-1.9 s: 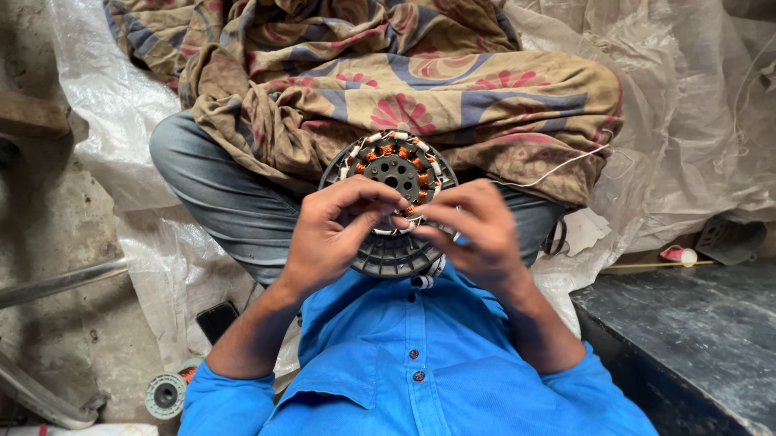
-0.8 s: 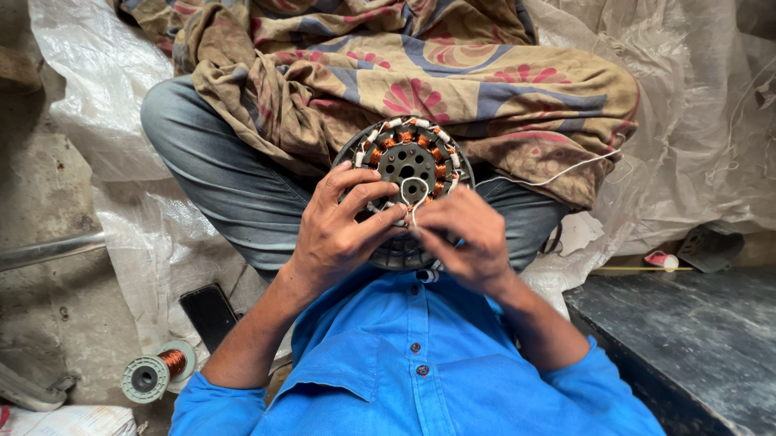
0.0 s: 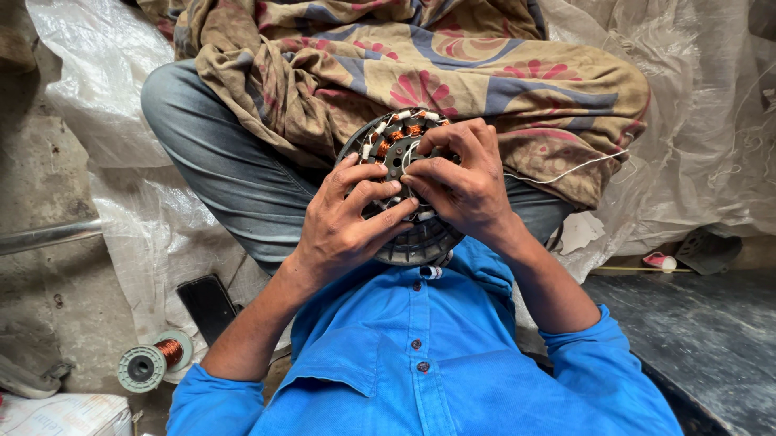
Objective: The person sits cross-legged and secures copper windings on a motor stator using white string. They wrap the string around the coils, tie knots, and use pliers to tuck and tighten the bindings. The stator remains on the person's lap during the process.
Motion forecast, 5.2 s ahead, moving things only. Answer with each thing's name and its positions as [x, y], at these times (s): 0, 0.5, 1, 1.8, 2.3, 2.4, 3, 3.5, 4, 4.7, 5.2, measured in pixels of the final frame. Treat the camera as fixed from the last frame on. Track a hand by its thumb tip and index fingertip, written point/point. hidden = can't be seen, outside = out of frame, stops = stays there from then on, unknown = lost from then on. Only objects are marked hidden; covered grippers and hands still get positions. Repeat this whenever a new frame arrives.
white string: [540, 183] [461, 198] [554, 180] [517, 160] [529, 209] [528, 210] [537, 209] [578, 166] [502, 79] outside [306, 101]
motor stator with copper windings: [410, 163] [414, 165] [414, 165] [421, 163] [421, 164] [420, 164] [417, 172] [423, 181] stops
left hand: [410, 228]/[415, 204] [410, 229]/[414, 200] [410, 225]/[412, 198] [408, 225]/[415, 199] [403, 223]/[415, 199] [397, 220]/[411, 198] [394, 227]/[407, 205] [441, 186]/[447, 183] [401, 100]/[416, 91] outside [47, 222]/[111, 222]
right hand: [405, 180]/[412, 168] [449, 218]/[469, 175] [672, 155]/[682, 157] [460, 229]/[459, 216] [417, 275]/[407, 270] [414, 275]/[402, 272] [429, 291]/[423, 283] [470, 137]/[470, 128] [565, 58]/[569, 51] [502, 0]/outside [530, 32]/[548, 22]

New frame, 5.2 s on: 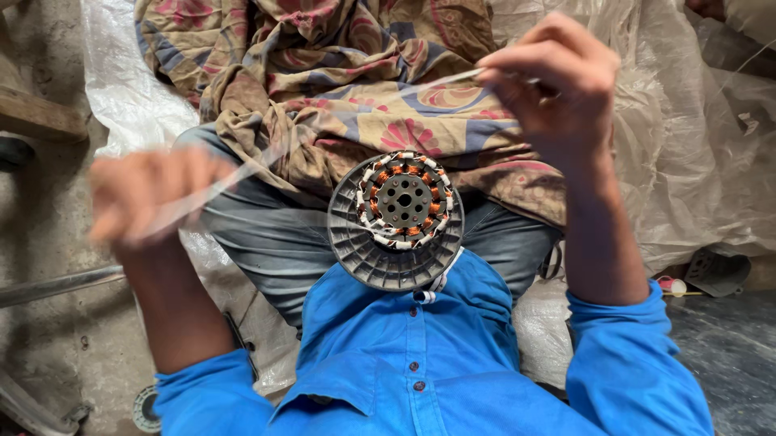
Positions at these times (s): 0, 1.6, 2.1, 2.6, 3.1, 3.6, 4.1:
white string: [297, 136] [281, 176] [322, 213] [315, 140] [350, 168] [258, 215] [240, 203]
right hand: [480, 71]/[492, 62] [534, 162]/[542, 157] [464, 216]/[470, 202] [433, 235]/[436, 223] [443, 237]/[449, 220] [524, 184]/[533, 171] [431, 254]/[438, 239]

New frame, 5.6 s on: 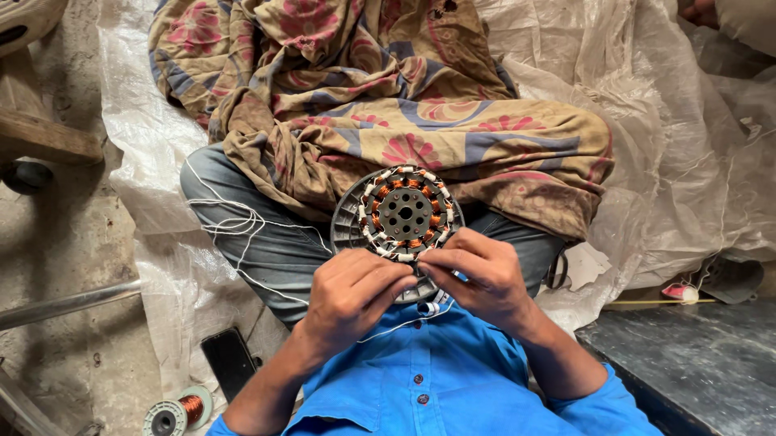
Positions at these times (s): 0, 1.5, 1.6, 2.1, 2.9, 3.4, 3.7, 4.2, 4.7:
white string: [242, 236] [248, 231] [247, 232] [247, 230] [251, 224] [254, 228] [253, 227] [269, 221] [295, 232]
left hand: [413, 282]/[405, 267] [387, 259]/[386, 246] [388, 257]/[385, 245] [388, 248]/[384, 235] [406, 274]/[400, 262] [375, 316]/[387, 319] [373, 271]/[391, 269] [391, 266]/[405, 264] [391, 263]/[401, 256]
right hand: [423, 269]/[424, 254] [428, 237]/[431, 231] [427, 233]/[433, 227] [414, 224]/[417, 214] [414, 294]/[403, 260] [409, 311]/[408, 281] [550, 258]/[521, 246] [434, 255]/[433, 228] [483, 214]/[490, 209]

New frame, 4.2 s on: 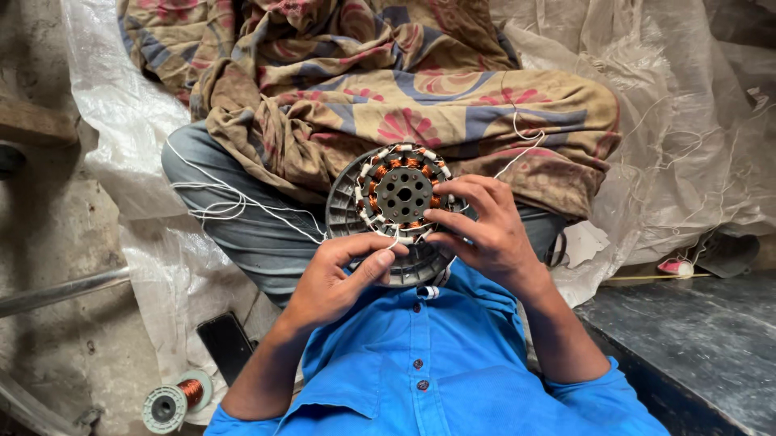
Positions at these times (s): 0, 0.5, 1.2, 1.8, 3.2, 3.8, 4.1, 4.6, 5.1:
white string: [261, 207] [289, 219] [424, 220] [436, 221] [448, 211] [467, 213] [460, 216] [451, 216] [497, 203]
left hand: [390, 254]/[404, 250] [390, 250]/[400, 242] [379, 245]/[387, 237] [387, 241]/[390, 232] [391, 250]/[389, 246] [390, 246]/[387, 244] [390, 246]/[387, 244] [393, 249]/[388, 246] [380, 251]/[379, 249]
right hand: [434, 240]/[433, 213] [486, 197]/[493, 193] [555, 168]/[557, 170] [473, 217]/[484, 208] [464, 210]/[472, 190] [573, 175]/[582, 152] [515, 199]/[516, 196] [466, 229]/[476, 204] [576, 169]/[593, 148]

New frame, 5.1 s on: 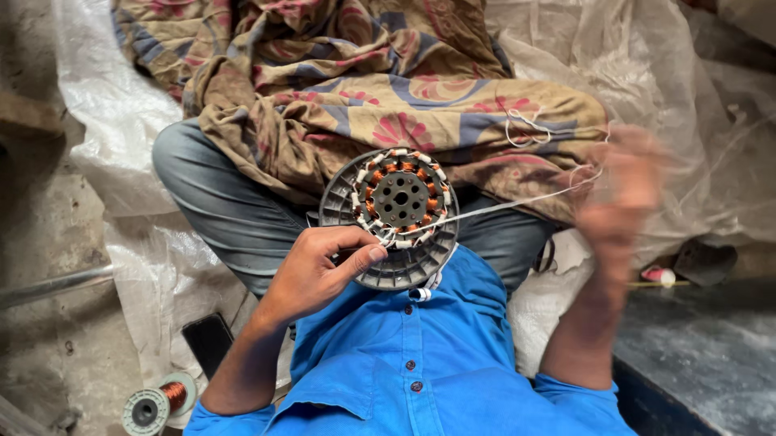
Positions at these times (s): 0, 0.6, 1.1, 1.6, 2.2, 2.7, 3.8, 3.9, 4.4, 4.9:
white string: [497, 207] [519, 196] [543, 178] [556, 173] [548, 178] [541, 181] [532, 175] [527, 175] [529, 176] [539, 172]
motor stator with copper windings: [400, 197] [400, 197] [400, 197] [400, 197] [400, 197] [400, 197] [403, 184] stops
left hand: [381, 251]/[379, 249] [382, 249]/[387, 256] [389, 252]/[401, 247] [392, 225]/[408, 215] [378, 224]/[394, 215] [379, 221]/[395, 210] [383, 225]/[387, 210] [383, 226]/[388, 211] [404, 243]/[404, 217] [401, 247]/[401, 213]
right hand: [572, 177]/[589, 158] [575, 173]/[604, 149] [638, 145]/[645, 152] [479, 206]/[475, 197] [434, 250]/[433, 207] [566, 170]/[565, 177] [406, 216]/[407, 203] [405, 212]/[406, 198] [413, 194]/[417, 181] [457, 213]/[466, 170]

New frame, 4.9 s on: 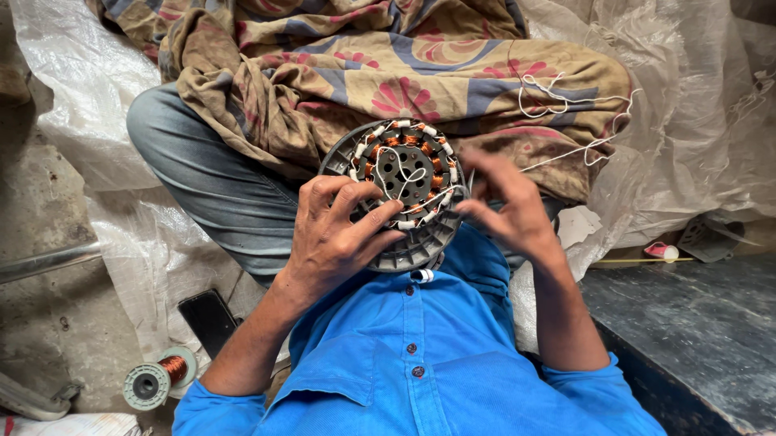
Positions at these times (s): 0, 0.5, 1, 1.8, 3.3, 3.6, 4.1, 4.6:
white string: [552, 160] [555, 156] [563, 155] [561, 164] [571, 163] [576, 165] [595, 171] [594, 171]
left hand: [399, 238]/[398, 204] [398, 237]/[397, 208] [396, 236]/[398, 208] [399, 238]/[397, 208] [393, 237]/[394, 213] [400, 239]/[394, 213] [394, 206]/[388, 197] [398, 307]/[403, 300]
right hand: [459, 200]/[469, 154] [646, 112]/[655, 121] [415, 220]/[421, 204] [418, 260]/[434, 239] [404, 164]/[412, 158] [404, 167]/[411, 161] [420, 205]/[428, 194] [478, 193]/[481, 182]

